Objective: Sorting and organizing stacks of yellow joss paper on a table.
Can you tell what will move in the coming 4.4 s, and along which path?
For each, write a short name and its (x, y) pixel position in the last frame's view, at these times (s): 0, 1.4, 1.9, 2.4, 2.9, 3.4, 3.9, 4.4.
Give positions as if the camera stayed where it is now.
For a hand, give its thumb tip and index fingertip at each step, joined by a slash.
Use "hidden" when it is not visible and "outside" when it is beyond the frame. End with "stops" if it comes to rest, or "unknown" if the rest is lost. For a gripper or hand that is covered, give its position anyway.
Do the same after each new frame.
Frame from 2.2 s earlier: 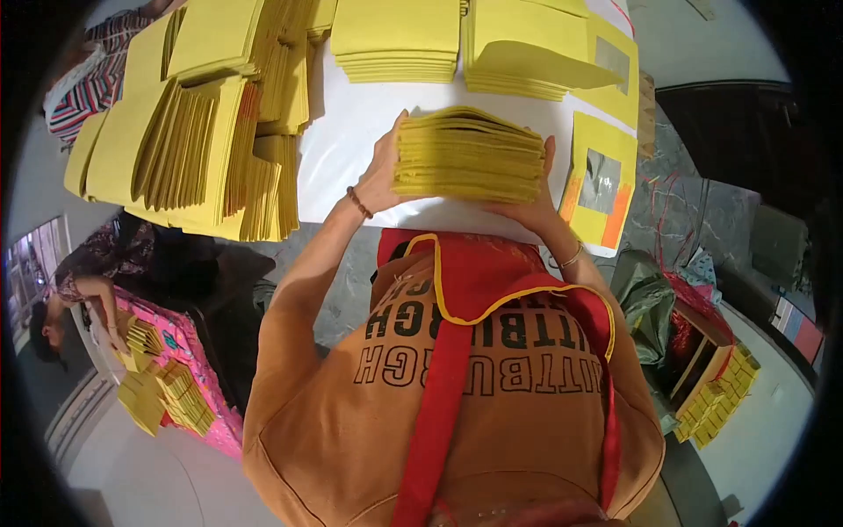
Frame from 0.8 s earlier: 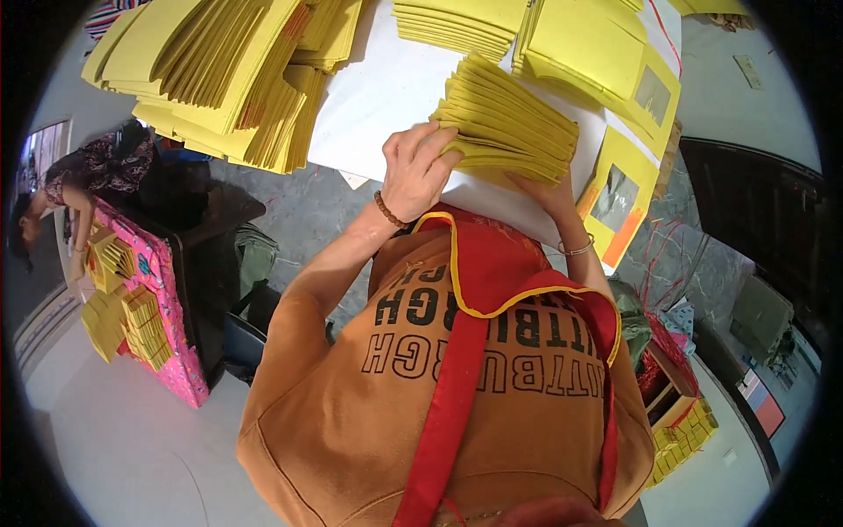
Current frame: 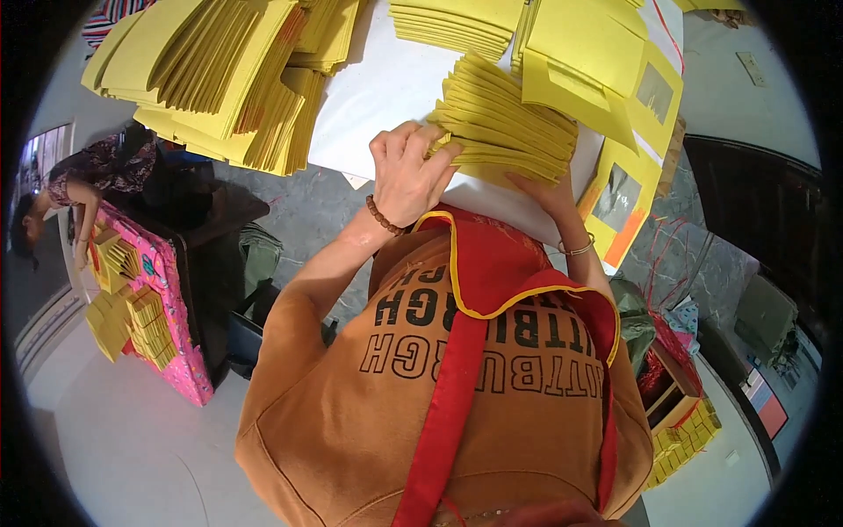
left hand: (451, 169)/(458, 144) (449, 163)/(449, 139) (444, 169)/(439, 149) (449, 170)/(453, 128) (451, 171)/(452, 145) (445, 176)/(446, 146) (447, 170)/(439, 144) (451, 177)/(452, 149)

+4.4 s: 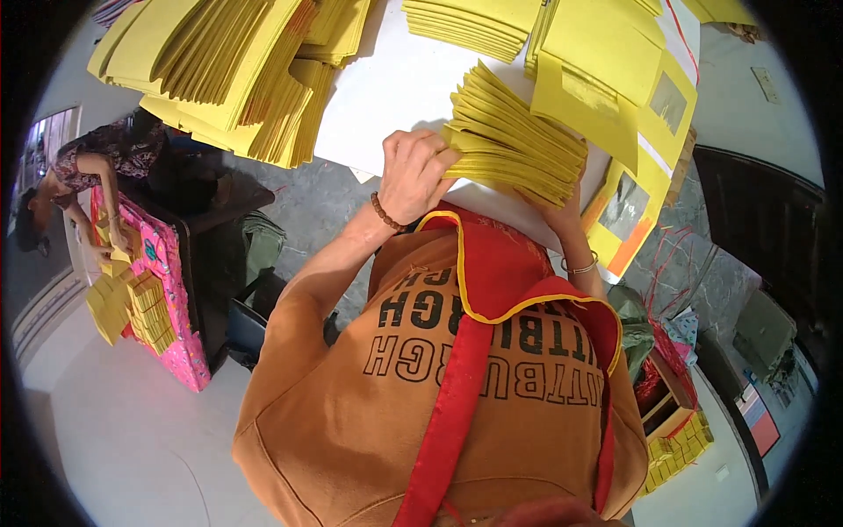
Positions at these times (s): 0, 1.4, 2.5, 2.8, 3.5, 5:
stack of folded yellow joss paper: (515, 137) (512, 141) (503, 138) (495, 136) (509, 150) (518, 146)
left hand: (459, 177)/(461, 150) (471, 172)/(445, 67) (510, 177)/(546, 83) (458, 96)/(443, 44) (484, 192)/(481, 91) (482, 159)/(463, 79)
right hand: (515, 189)/(569, 138) (520, 190)/(555, 145) (506, 184)/(551, 93) (496, 180)/(556, 89) (498, 204)/(547, 118) (542, 160)/(542, 153)

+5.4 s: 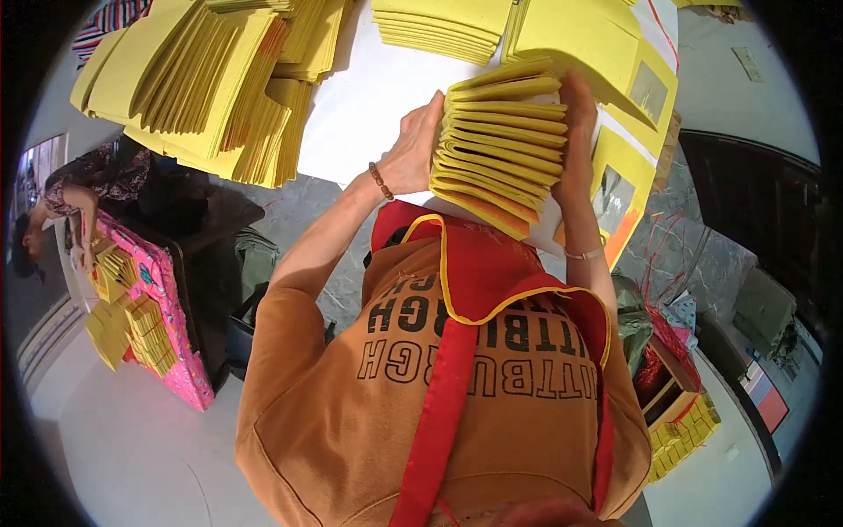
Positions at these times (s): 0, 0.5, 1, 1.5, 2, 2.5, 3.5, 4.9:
stack of folded yellow joss paper: (501, 148) (494, 138) (505, 156) (505, 157) (498, 152) (506, 166) (501, 159) (457, 150)
left hand: (464, 167)/(438, 88) (466, 170)/(441, 83) (463, 204)/(458, 104) (489, 151)/(454, 58) (443, 105)/(438, 63) (460, 148)/(452, 78) (465, 185)/(458, 106) (440, 195)/(490, 120)
right hand: (573, 127)/(576, 79) (546, 179)/(548, 115) (493, 206)/(546, 135) (493, 204)/(556, 130) (490, 200)/(558, 129) (495, 201)/(559, 137) (494, 194)/(525, 142) (466, 190)/(492, 124)

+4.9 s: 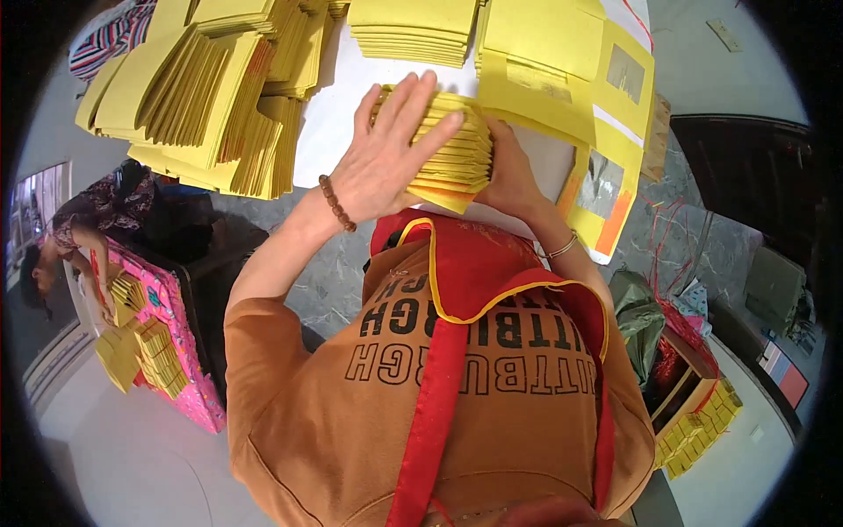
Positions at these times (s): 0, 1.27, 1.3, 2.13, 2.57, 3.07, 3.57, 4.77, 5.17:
stack of folded yellow joss paper: (437, 145) (456, 140) (456, 140) (456, 158) (456, 145) (445, 153) (449, 170) (430, 159) (437, 159)
left hand: (426, 191)/(459, 109) (417, 176)/(339, 69) (418, 175)/(338, 69) (416, 183)/(397, 118) (423, 195)/(382, 107) (426, 190)/(392, 92) (432, 204)/(396, 115) (403, 185)/(436, 116) (407, 185)/(445, 121)
right hand: (452, 185)/(469, 118) (488, 212)/(537, 118) (489, 208)/(538, 115) (473, 195)/(502, 136) (481, 194)/(510, 136) (461, 201)/(494, 121) (454, 236)/(486, 133) (461, 218)/(493, 124) (454, 207)/(500, 117)

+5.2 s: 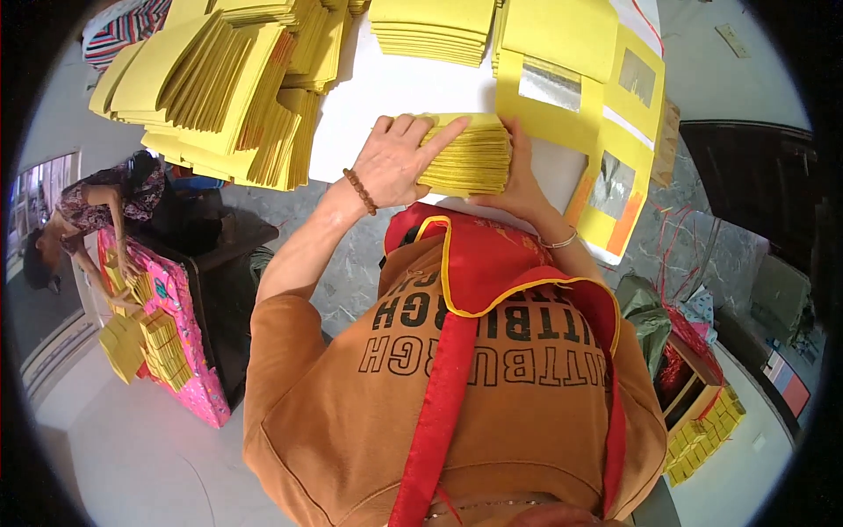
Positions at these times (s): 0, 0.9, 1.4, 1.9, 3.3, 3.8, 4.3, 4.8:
stack of folded yellow joss paper: (454, 154) (475, 146) (478, 153) (488, 160) (489, 158) (488, 158) (488, 172) (484, 199)
left hand: (424, 179)/(464, 117) (413, 199)/(378, 94) (451, 192)/(419, 93) (454, 170)/(439, 100) (464, 113)/(446, 66) (452, 117)/(445, 67) (443, 135)/(448, 114) (448, 180)/(446, 165)
right hand: (469, 202)/(516, 116) (502, 201)/(522, 121) (503, 185)/(483, 127) (511, 216)/(549, 134) (503, 211)/(556, 150) (501, 211)/(553, 143) (507, 209)/(548, 146) (510, 223)/(530, 157)

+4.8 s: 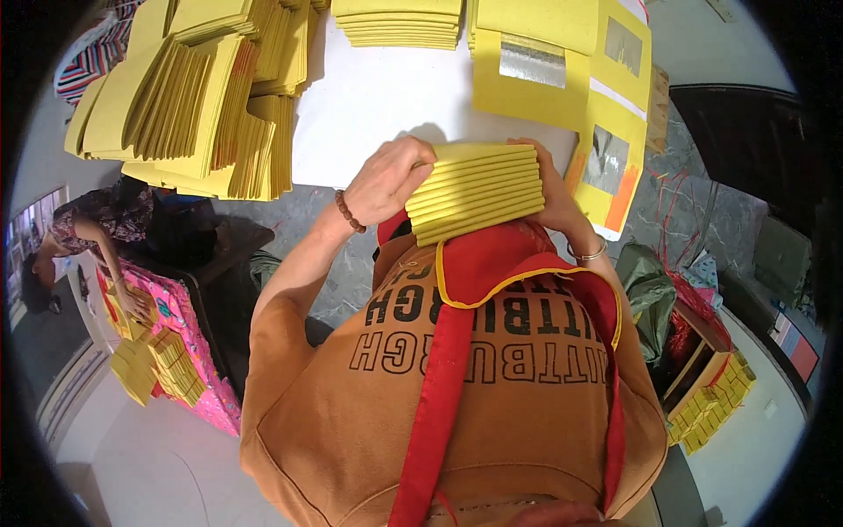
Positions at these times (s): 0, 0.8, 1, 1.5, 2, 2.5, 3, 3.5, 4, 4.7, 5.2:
stack of folded yellow joss paper: (474, 188) (471, 159) (472, 157) (468, 149) (470, 162) (467, 134) (471, 130) (463, 154) (488, 131) (553, 146) (544, 149)
left hand: (434, 173)/(431, 157) (422, 185)/(469, 119) (423, 186)/(469, 117) (429, 174)/(470, 108) (423, 182)/(465, 117) (431, 184)/(412, 86) (446, 185)/(433, 124) (441, 159)/(442, 139) (461, 178)/(430, 100) (525, 146)/(498, 75) (517, 147)/(493, 68)
right hand: (503, 210)/(519, 139) (495, 189)/(525, 117) (497, 188)/(526, 118) (491, 184)/(513, 122) (489, 198)/(517, 123) (530, 191)/(540, 109) (475, 169)/(545, 93) (474, 166)/(498, 110) (511, 137)/(499, 111) (556, 136)/(528, 110) (564, 138)/(532, 111)

